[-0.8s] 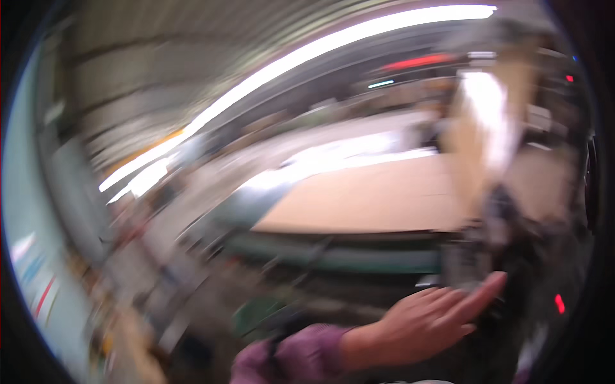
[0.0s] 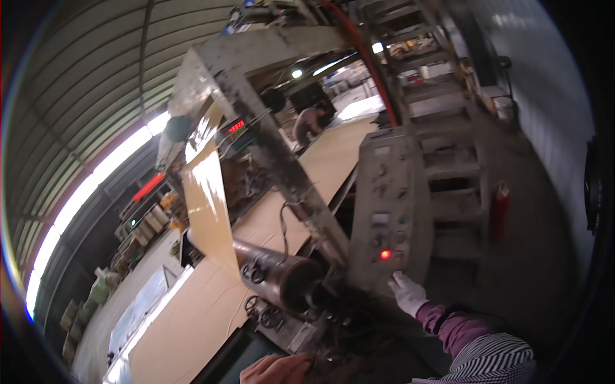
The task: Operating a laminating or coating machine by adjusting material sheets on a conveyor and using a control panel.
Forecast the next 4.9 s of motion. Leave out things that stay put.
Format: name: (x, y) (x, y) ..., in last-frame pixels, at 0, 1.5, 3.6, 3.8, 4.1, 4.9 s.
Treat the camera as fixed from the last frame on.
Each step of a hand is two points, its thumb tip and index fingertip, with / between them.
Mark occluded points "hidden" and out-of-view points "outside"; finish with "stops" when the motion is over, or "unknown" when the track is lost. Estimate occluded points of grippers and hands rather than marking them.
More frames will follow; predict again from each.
white work glove: (407, 293) (401, 290) hidden hidden (407, 358) (403, 286)
left hand: (302, 366)/(301, 356) outside unknown

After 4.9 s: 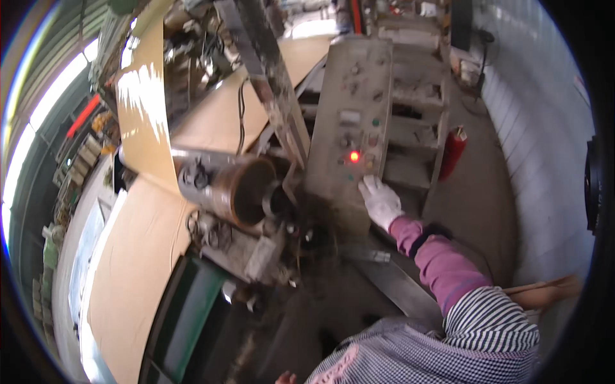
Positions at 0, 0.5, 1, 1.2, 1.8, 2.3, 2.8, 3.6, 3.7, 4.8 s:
white work glove: (381, 203) (453, 299) (456, 280) (394, 232) (440, 321) hidden (400, 213) (382, 202) (392, 203) outside
left hand: (292, 376)/(288, 374) (315, 289)/(315, 281) (342, 342)/(343, 335) (299, 339)/(301, 334) (347, 307)/(351, 302) (360, 310)/(364, 304) (300, 336)/(299, 333) (295, 327)/(299, 328) (298, 327)/(300, 328) (410, 359)/(415, 351)
right hand: (367, 197)/(362, 184) (451, 281)/(458, 265) (456, 258)/(458, 246) (382, 218)/(382, 204) (436, 299)/(447, 285) unknown

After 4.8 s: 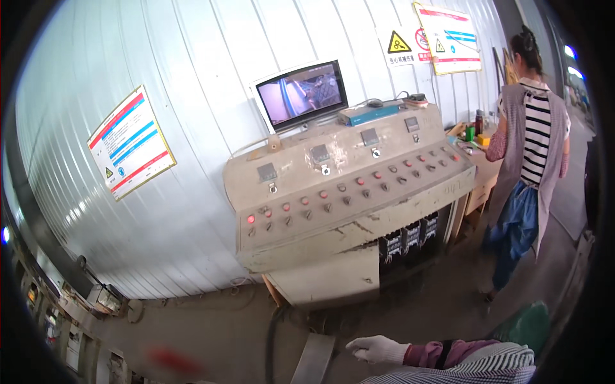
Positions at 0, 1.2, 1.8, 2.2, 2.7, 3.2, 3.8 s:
white work glove: (378, 349) hidden hidden (297, 309) (206, 320) (156, 309) (119, 292)
left hand: outside (323, 285)/(325, 290) (339, 313)/(344, 318) (303, 367)/(307, 367) (189, 327)/(193, 330) (140, 317)/(144, 322) (106, 300)/(110, 304)
right hand: (356, 354)/(349, 349) (405, 293)/(408, 295) (399, 299)/(398, 301) (288, 299)/(283, 316) (192, 322)/(183, 323) (138, 304)/(139, 312) (112, 287)/(110, 292)

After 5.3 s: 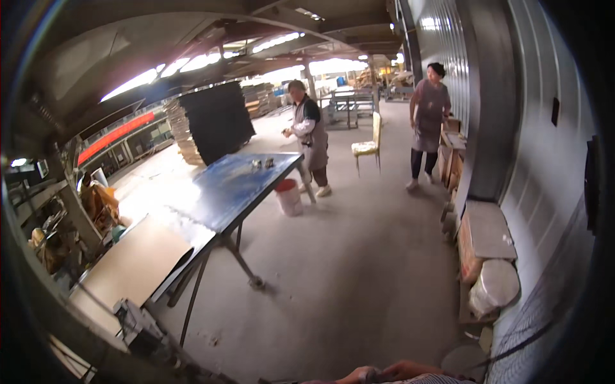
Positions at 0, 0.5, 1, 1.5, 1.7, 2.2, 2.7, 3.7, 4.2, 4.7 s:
left hand: (376, 376)/(378, 374) (366, 262)/(363, 264) (367, 215)/(366, 217) (371, 187)/(372, 191) (367, 183)/(367, 187) (369, 177)/(370, 181) (375, 165)/(373, 166) (419, 134)/(420, 138) (398, 118)/(398, 120) (407, 116)/(407, 117)
right hand: (386, 380)/(379, 377) (374, 271)/(369, 276) (373, 216)/(371, 222) (384, 198)/(380, 200) (393, 202)/(390, 203) (413, 183)/(413, 189) (431, 162)/(429, 166) (427, 131)/(426, 132) (425, 125)/(425, 126) (432, 122)/(433, 123)

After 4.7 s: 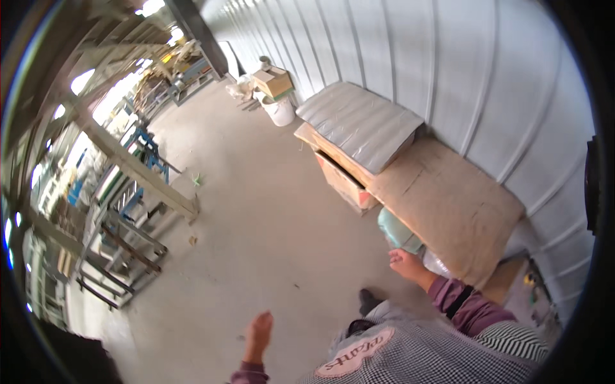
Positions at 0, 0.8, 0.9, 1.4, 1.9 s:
grey padded box lid: (359, 123) (359, 123) (357, 120) (379, 95) (378, 109)
left hand: (269, 321)/(269, 316) (320, 142)/(328, 138) (319, 137)/(324, 133) (343, 79)/(348, 75) (351, 99)/(357, 94)
right hand: (392, 262)/(391, 253) (328, 221)/(331, 223) (328, 218)/(331, 220) (338, 175)/(340, 177) (394, 170)/(396, 165)

